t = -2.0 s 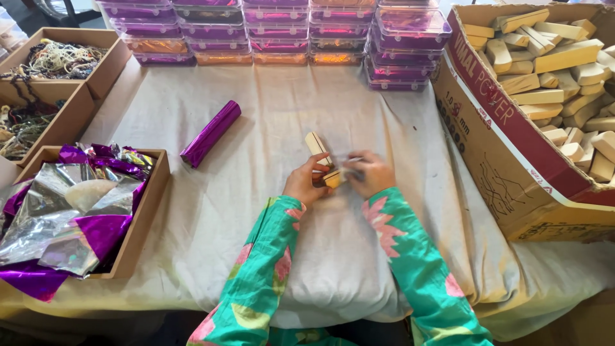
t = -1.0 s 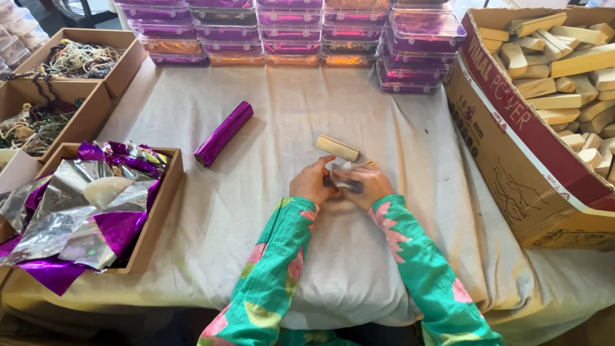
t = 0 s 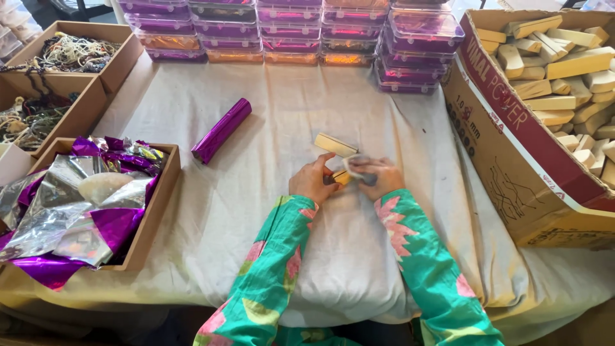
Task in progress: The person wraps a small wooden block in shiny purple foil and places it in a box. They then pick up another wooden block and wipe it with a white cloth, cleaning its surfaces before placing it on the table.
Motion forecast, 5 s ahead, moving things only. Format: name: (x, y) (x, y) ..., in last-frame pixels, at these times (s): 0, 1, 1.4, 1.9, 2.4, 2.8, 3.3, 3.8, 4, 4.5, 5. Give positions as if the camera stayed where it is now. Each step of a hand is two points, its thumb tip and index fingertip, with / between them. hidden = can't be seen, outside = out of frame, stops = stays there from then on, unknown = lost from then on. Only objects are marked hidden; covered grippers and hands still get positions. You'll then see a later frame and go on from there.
small white cloth: (358, 170) (368, 162) (367, 161) (358, 168) (356, 169) (343, 178) (342, 180) (343, 180) (363, 167) (356, 175) (354, 176)
left hand: (340, 187)/(333, 156) (340, 187)/(332, 154) (339, 187)/(333, 155) (339, 188)/(332, 154) (341, 187)/(334, 169) (340, 187)/(331, 172) (337, 188)/(331, 176) (338, 188)/(332, 174) stops
right hand: (361, 182)/(352, 165) (373, 173)/(364, 162) (371, 174)/(362, 162) (361, 182)/(349, 169) (361, 182)/(349, 170) (351, 186)/(340, 175) (350, 188)/(339, 176) (353, 187)/(342, 176) (366, 180)/(354, 168) (362, 186)/(348, 174) (361, 186)/(348, 172)

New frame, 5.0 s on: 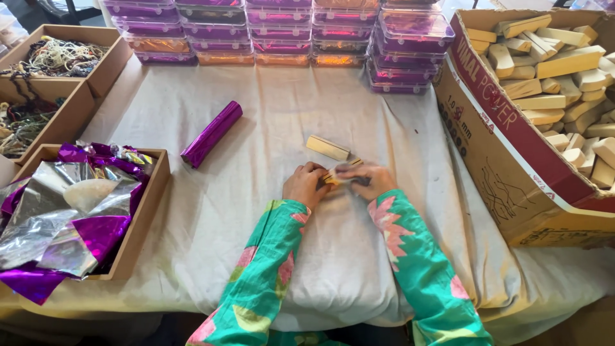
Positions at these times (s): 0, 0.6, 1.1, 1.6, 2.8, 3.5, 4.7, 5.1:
small white cloth: (345, 177) (346, 168) (337, 178) (334, 183) (335, 177) (344, 170) (344, 170) (332, 181)
left hand: (331, 188)/(327, 174) (329, 185)/(314, 145) stops
right hand: (352, 186)/(339, 173) (352, 181)/(338, 166) (342, 186)/(329, 171) (345, 191)/(330, 175) (346, 187)/(330, 168) (349, 184)/(335, 167) (349, 184)/(333, 165) (340, 192)/(322, 171)

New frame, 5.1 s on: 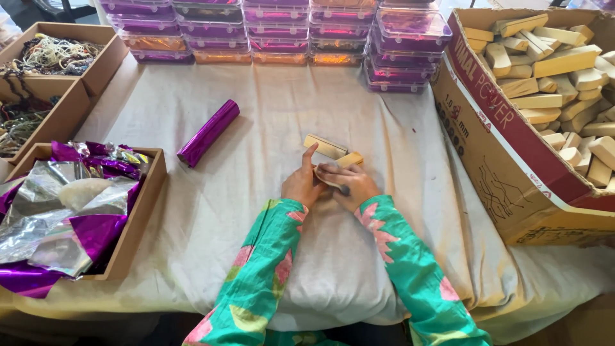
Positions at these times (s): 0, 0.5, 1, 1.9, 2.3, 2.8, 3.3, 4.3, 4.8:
small white cloth: (332, 181) (336, 176) (351, 167) (357, 163) (340, 174) (343, 167) (343, 172) stops
left hand: (327, 182)/(312, 143) (327, 181)/(312, 142) (331, 182)/(313, 143) (334, 182)/(316, 143) (331, 181)/(314, 143) (330, 182)/(314, 144) (329, 182)/(313, 142) (330, 184)/(325, 172) (336, 184)/(325, 172)
right hand: (339, 191)/(322, 171) (343, 186)/(328, 165) (356, 177)/(343, 154) (357, 176)/(345, 156) (346, 185)/(330, 167) (350, 180)/(334, 164) (346, 182)/(335, 168) (346, 182)/(331, 165) (348, 180)/(336, 166)

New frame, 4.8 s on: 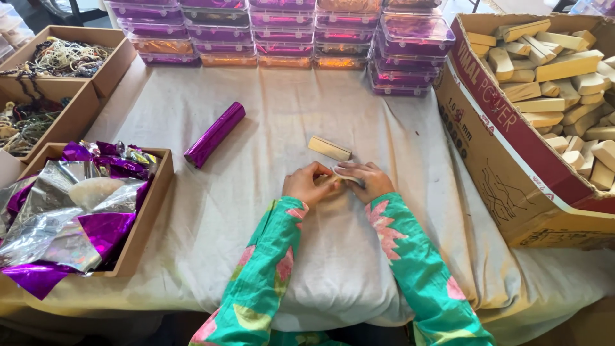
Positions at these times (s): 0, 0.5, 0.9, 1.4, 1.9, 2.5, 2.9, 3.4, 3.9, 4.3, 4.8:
small white cloth: (347, 177) (341, 182) (343, 181) (341, 179) (346, 178) (336, 186) (356, 169) (355, 169) (356, 168) (359, 166) (354, 167)
left hand: (339, 186)/(328, 174) (334, 189)/(326, 149) (327, 191)/(320, 153) (328, 186)/(316, 155) (328, 185)/(317, 151) (325, 185)/(319, 149) stops
right hand: (350, 183)/(338, 168) (346, 192)/(332, 175) (347, 189)/(332, 168) (347, 188)/(331, 165) (350, 186)/(338, 165) (342, 194)/(328, 173) (360, 179)/(351, 160) (359, 180)/(347, 160) (359, 179)/(348, 158) (360, 177)/(349, 159) (355, 180)/(343, 163)

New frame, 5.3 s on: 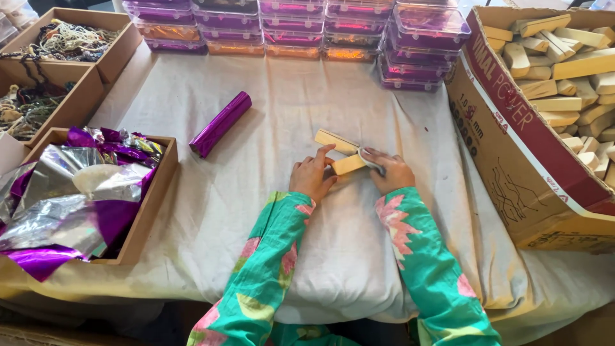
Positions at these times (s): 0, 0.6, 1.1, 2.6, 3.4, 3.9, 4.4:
small white cloth: (369, 161) (359, 169) (355, 172) (365, 159) (362, 165) stops
left hand: (337, 180)/(331, 146) (340, 180)/(333, 146) (340, 179)/(333, 144) (332, 173)/(334, 140) (343, 181)/(330, 162) (342, 174)/(327, 163) (343, 181)/(337, 166)
right hand: (370, 174)/(358, 154) (362, 178)/(351, 159) (362, 177)/(350, 163) (372, 167)/(361, 149) (361, 174)/(351, 158) (357, 173)/(349, 156) (355, 170)/(351, 160)

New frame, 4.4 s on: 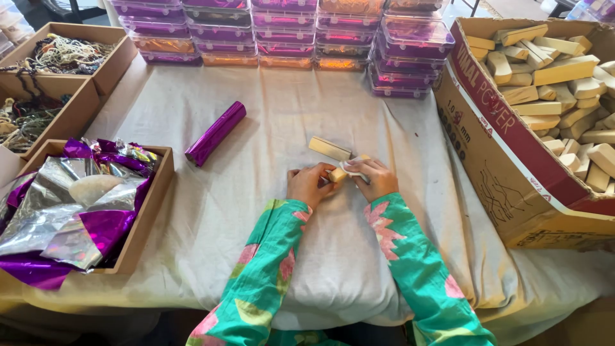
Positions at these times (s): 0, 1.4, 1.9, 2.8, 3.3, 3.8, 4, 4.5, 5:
left hand: (339, 186)/(333, 171) (338, 185)/(329, 175) (336, 178)/(323, 152) (334, 176)/(328, 162) (337, 172)/(325, 177) (342, 188)/(341, 162) (337, 184)/(337, 166) (336, 187)/(330, 172) (335, 178)/(324, 175)
right hand: (351, 176)/(346, 166) (357, 178)/(346, 163) (357, 177)/(346, 159) (352, 186)/(336, 165) (345, 183)/(338, 155) (347, 181)/(346, 165) (348, 183)/(351, 169) (354, 182)/(355, 162) (341, 185)/(340, 161)

